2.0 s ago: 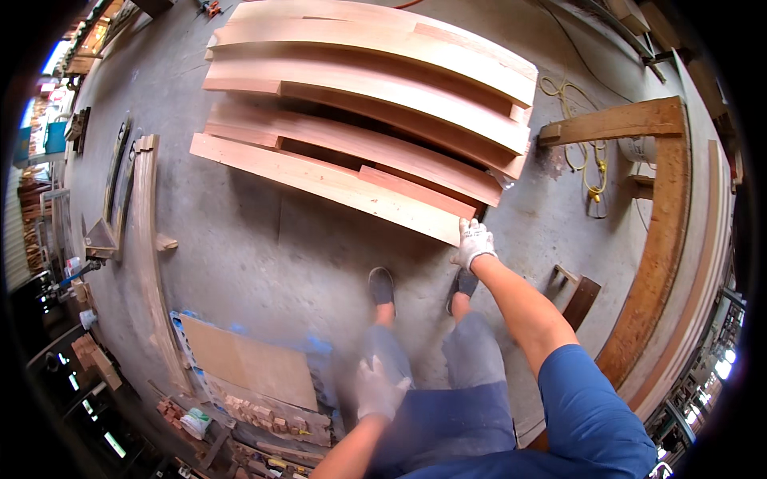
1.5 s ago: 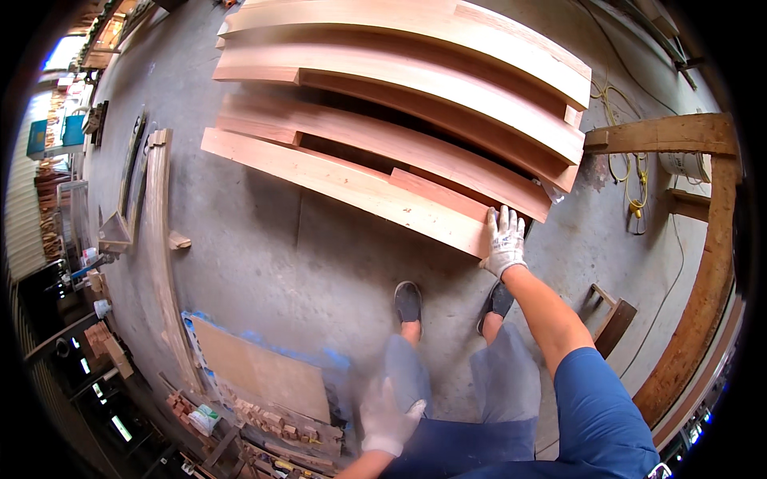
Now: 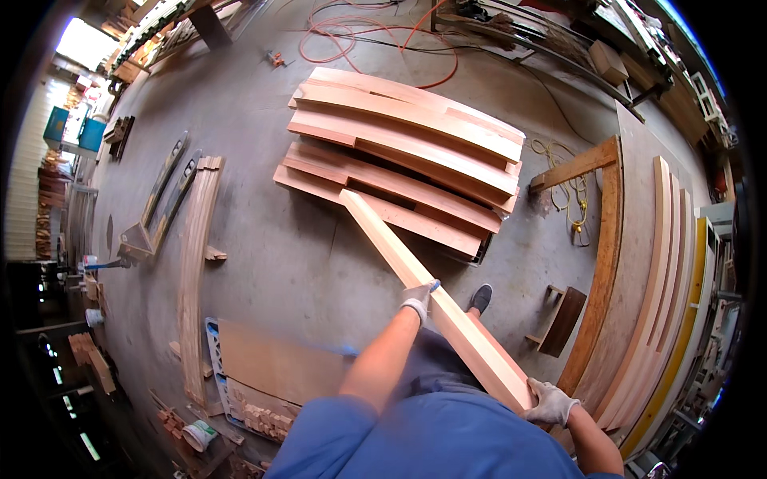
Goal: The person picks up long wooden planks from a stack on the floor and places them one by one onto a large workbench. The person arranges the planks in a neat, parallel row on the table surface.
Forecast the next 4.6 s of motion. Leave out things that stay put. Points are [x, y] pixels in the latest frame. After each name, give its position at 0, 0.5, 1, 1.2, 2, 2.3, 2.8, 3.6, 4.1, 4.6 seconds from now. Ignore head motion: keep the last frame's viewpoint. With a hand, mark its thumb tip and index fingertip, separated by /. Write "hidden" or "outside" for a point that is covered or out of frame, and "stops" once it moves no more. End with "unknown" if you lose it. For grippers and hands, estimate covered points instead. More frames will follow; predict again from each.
long wooden plank with short reddish block: [425, 287] [444, 302] [550, 330] [572, 335] [609, 314] [594, 325] [603, 340] [604, 334] [591, 323] [603, 335]
left hand: [438, 279]/[430, 288] [454, 324]/[451, 316] [552, 358]/[553, 352] [573, 363]/[571, 359] [599, 335]/[590, 339] [599, 327]/[598, 315] [591, 352]/[616, 326] [590, 353]/[616, 326] unknown
right hand: [516, 420]/[532, 382] [517, 443]/[549, 405] [519, 463]/[562, 444] [512, 466]/[553, 452] [545, 446]/[576, 436] [541, 435]/[562, 434] [535, 435]/[557, 437] stops

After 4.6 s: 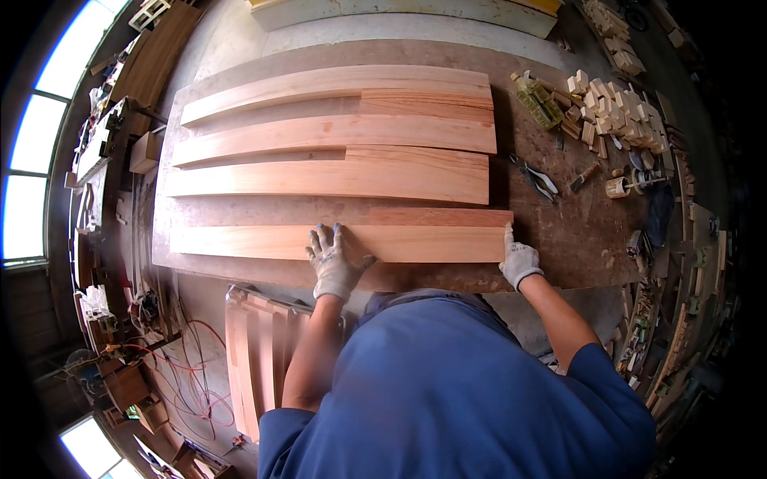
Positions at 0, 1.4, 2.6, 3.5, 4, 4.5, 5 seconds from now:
long wooden plank with short reddish block: [349, 242] [348, 241] [328, 232] stops
left hand: [372, 260]/[335, 225] [372, 259]/[336, 225] [340, 253]/[308, 215] [330, 249]/[322, 206] stops
right hand: [504, 264]/[511, 223] [505, 261]/[511, 224] [475, 264]/[487, 221] [474, 261]/[489, 219] stops

